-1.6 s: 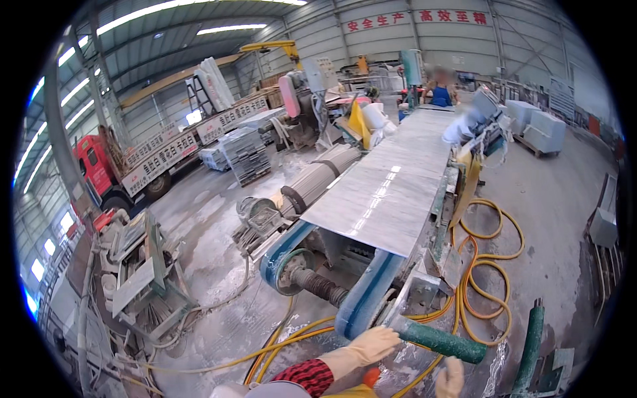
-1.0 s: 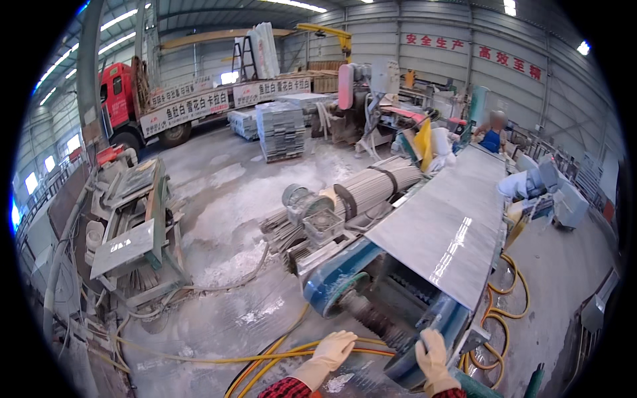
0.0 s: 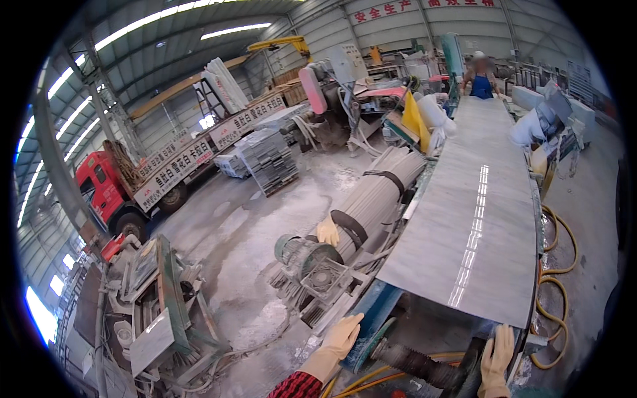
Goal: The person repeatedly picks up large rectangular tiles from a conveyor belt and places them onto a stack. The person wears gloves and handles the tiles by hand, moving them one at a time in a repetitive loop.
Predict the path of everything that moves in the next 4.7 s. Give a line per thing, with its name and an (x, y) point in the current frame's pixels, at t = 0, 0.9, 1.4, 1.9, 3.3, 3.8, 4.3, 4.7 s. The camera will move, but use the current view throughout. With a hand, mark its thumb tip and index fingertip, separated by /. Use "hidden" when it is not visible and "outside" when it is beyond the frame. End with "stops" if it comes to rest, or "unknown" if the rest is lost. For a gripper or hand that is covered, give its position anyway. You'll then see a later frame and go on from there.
left hand: (360, 327)/(362, 316) (404, 298)/(407, 283) (401, 301)/(404, 285) (400, 300)/(403, 285) (399, 305)/(401, 290) stops
right hand: (492, 342)/(501, 329) (515, 320)/(525, 309) (517, 318)/(525, 309) (516, 319)/(525, 307) (516, 323)/(524, 311) stops

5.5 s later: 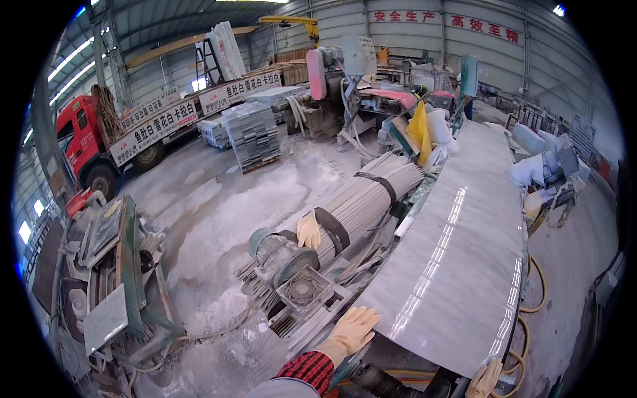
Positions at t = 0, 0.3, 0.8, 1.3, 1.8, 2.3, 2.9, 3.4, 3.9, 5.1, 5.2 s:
large rectangular grey-white marble tile: (445, 311) (448, 308) (447, 310) (441, 316) (446, 315) (444, 313) (438, 322) (439, 319) (441, 324) (438, 328) (437, 330)
left hand: (372, 333)/(378, 318) (379, 324)/(384, 309) (381, 324)/(385, 310) (377, 326)/(381, 312) (377, 328)/(381, 315) (378, 327)/(381, 314) (372, 331)/(377, 317) (376, 331)/(379, 316) (373, 332)/(377, 318) (369, 336)/(373, 323) (369, 337)/(373, 323)
right hand: (485, 366)/(495, 356) (485, 368)/(496, 357) (485, 373)/(495, 363) (484, 374)/(492, 364) (485, 373)/(493, 361) (486, 374)/(493, 364) (482, 378)/(489, 368) (486, 372)/(493, 363) (486, 376)/(491, 369) (484, 368)/(492, 359) (486, 370)/(493, 361)

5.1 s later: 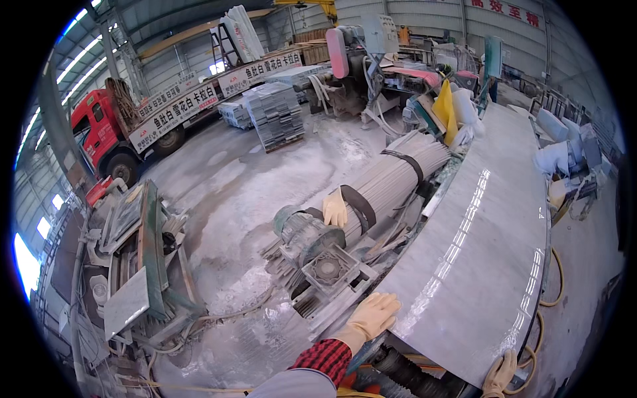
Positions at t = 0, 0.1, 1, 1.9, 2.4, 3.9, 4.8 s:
large rectangular grey-white marble tile: (461, 312) (460, 314) (459, 316) (457, 312) (457, 314) (450, 325) (452, 327)
left hand: (393, 318)/(398, 304) (393, 318)/(398, 304) (392, 320)/(397, 306) (391, 323)/(396, 310) (390, 324)/(395, 310) (383, 330)/(389, 316) (380, 333)/(386, 320)
right hand: (501, 359)/(510, 350) (502, 361)/(510, 352) (498, 359)/(507, 350) (499, 357)/(506, 354) (498, 359)/(505, 356) (496, 364)/(504, 357) (494, 370)/(502, 362)

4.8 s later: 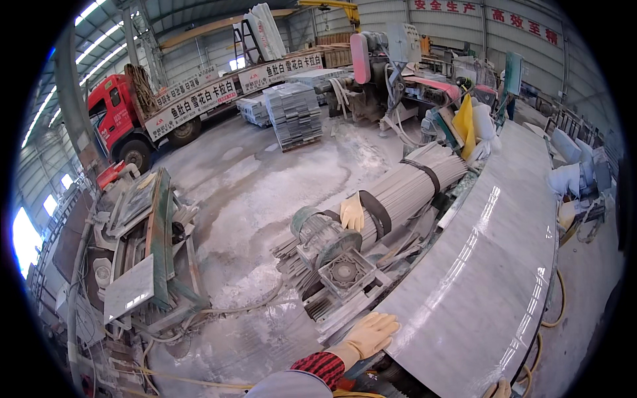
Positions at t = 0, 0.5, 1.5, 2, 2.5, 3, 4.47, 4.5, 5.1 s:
left hand: (390, 339)/(397, 326) (391, 338)/(397, 326) (403, 328)/(409, 314) (406, 330)/(413, 315) (405, 329)/(412, 315) (405, 331)/(411, 317) (399, 336)/(407, 321) stops
right hand: (495, 383)/(503, 376) (493, 384)/(501, 377) (492, 386)/(501, 378) (491, 388)/(499, 381) (488, 391)/(497, 383) (488, 391)/(497, 385) (488, 396)/(494, 389) stops

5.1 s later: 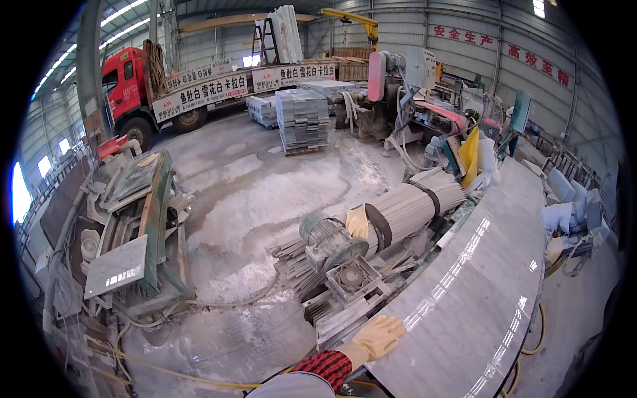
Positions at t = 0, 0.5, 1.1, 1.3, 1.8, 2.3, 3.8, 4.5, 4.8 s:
large rectangular grey-white marble tile: (440, 345) (438, 347) (437, 350) (435, 351) (433, 363) (428, 372) (414, 396) outside hidden
left hand: (396, 341)/(402, 331) (395, 343)/(400, 333) (394, 343)/(400, 333) (392, 344)/(398, 334) (389, 346)/(395, 335) (408, 351)/(418, 337) (419, 360)/(414, 345) outside unknown

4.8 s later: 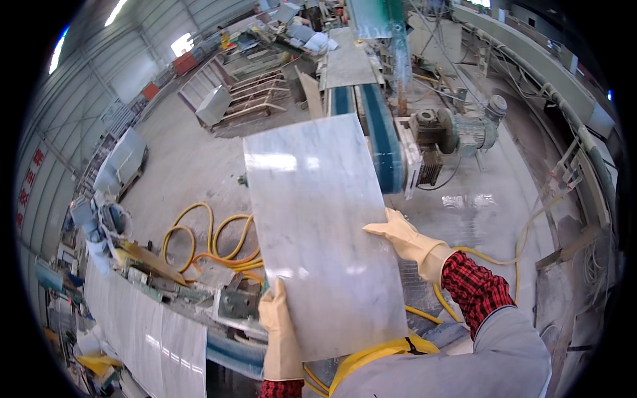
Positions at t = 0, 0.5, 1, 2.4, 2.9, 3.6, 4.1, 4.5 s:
large rectangular grey-white marble tile: (326, 239) (363, 224) (363, 192) (357, 128) (357, 118) (355, 117) (354, 111) (354, 111)
left hand: (278, 282)/(282, 288) (322, 239)/(320, 250) (325, 208)/(324, 216) (333, 188)/(345, 195) (334, 170)/(345, 176) (333, 161)/(343, 165) (320, 179)/(328, 191) (299, 200)/(308, 208)
right hand: (367, 230)/(365, 222) (399, 217)/(392, 202) (399, 202)/(398, 192) (392, 178)/(385, 192) (390, 163)/(383, 175) (389, 157)/(381, 166) (386, 165)/(377, 177) (398, 178)/(386, 194)

